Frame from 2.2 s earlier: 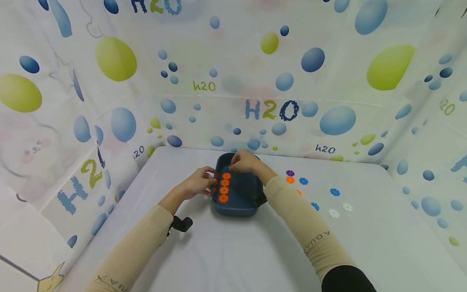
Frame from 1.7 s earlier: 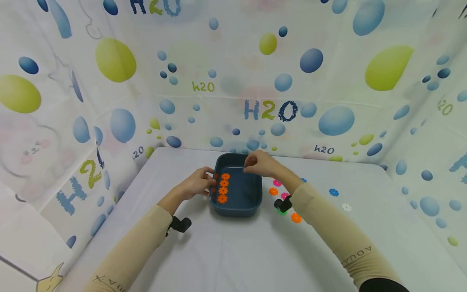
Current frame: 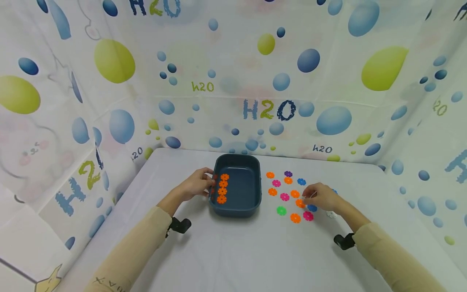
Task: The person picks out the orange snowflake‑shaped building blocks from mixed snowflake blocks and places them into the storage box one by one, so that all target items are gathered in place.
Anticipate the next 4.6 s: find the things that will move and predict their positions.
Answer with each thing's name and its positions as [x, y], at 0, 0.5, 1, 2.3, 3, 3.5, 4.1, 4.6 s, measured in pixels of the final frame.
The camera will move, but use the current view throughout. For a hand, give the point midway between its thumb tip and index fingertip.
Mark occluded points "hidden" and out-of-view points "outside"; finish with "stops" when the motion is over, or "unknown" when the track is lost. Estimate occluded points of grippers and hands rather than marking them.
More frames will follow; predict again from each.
orange snowflake block: [300, 204] [300, 203] [300, 201] [253, 168] [233, 157] [228, 163] [226, 169] [226, 170]
right hand: [296, 200] [295, 203] [294, 199] [250, 166] [230, 157] [225, 162] [223, 168] [226, 168]

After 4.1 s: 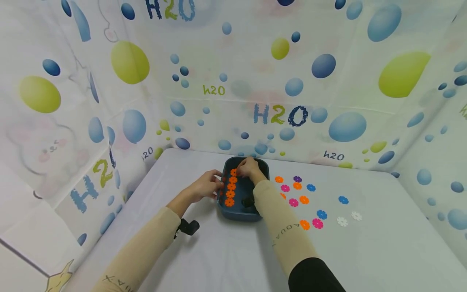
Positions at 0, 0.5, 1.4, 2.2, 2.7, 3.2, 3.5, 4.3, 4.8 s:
orange snowflake block: [304, 200] [304, 200] [304, 200] [304, 200] [304, 200] [304, 199] [304, 198] [305, 195] [290, 182]
right hand: [232, 171] [234, 171] [250, 168] [288, 182] [300, 195] [300, 199] [299, 200] [302, 194] [288, 181]

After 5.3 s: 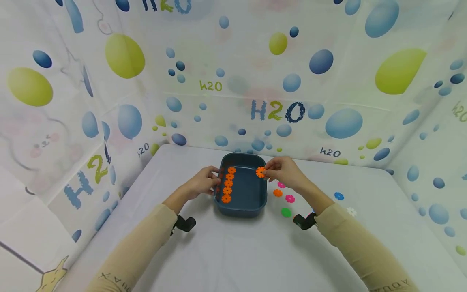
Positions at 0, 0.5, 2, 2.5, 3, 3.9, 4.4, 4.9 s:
orange snowflake block: [260, 172] [244, 164] [238, 171] stops
right hand: [258, 171] [241, 164] [241, 164] [233, 168] [237, 164] [275, 176] [290, 178] [289, 182]

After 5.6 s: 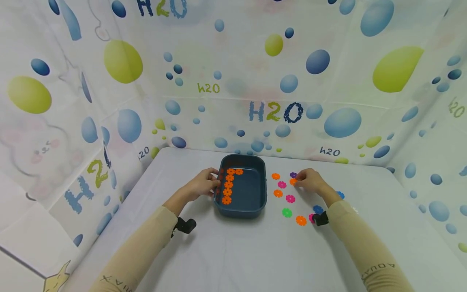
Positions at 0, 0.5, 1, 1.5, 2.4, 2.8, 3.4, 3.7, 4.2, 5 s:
orange snowflake block: [293, 182] [294, 181] [287, 180] [264, 173] [239, 169] [239, 172] [239, 176] stops
right hand: [290, 181] [290, 180] [284, 179] [262, 171] [235, 167] [235, 171] [236, 174] [237, 174] [235, 172] [256, 168]

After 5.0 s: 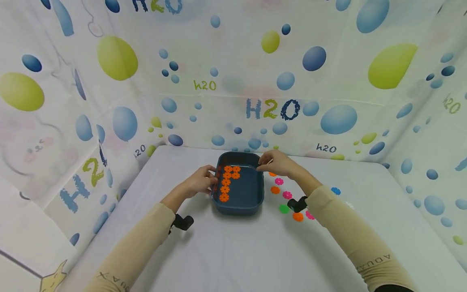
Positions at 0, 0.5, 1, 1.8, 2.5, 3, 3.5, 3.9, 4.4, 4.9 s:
orange snowflake block: [298, 217] [298, 217] [298, 217] [298, 217] [289, 202] [262, 182] [243, 177] [236, 175] [235, 179] [234, 181]
right hand: [253, 167] [277, 181] [289, 202] [293, 216] [284, 201] [258, 182] [238, 176] [232, 174] [231, 178] [230, 181]

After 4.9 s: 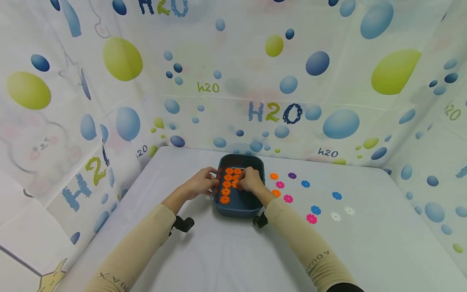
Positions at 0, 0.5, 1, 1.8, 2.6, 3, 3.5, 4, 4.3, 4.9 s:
orange snowflake block: [276, 193] [276, 193] [276, 193] [276, 193] [276, 193] [276, 193] [276, 192] [276, 187] [270, 184] [247, 185]
right hand: [232, 183] [232, 185] [232, 184] [246, 174] [271, 189] [271, 192] [272, 190] [271, 185] [266, 183] [243, 183]

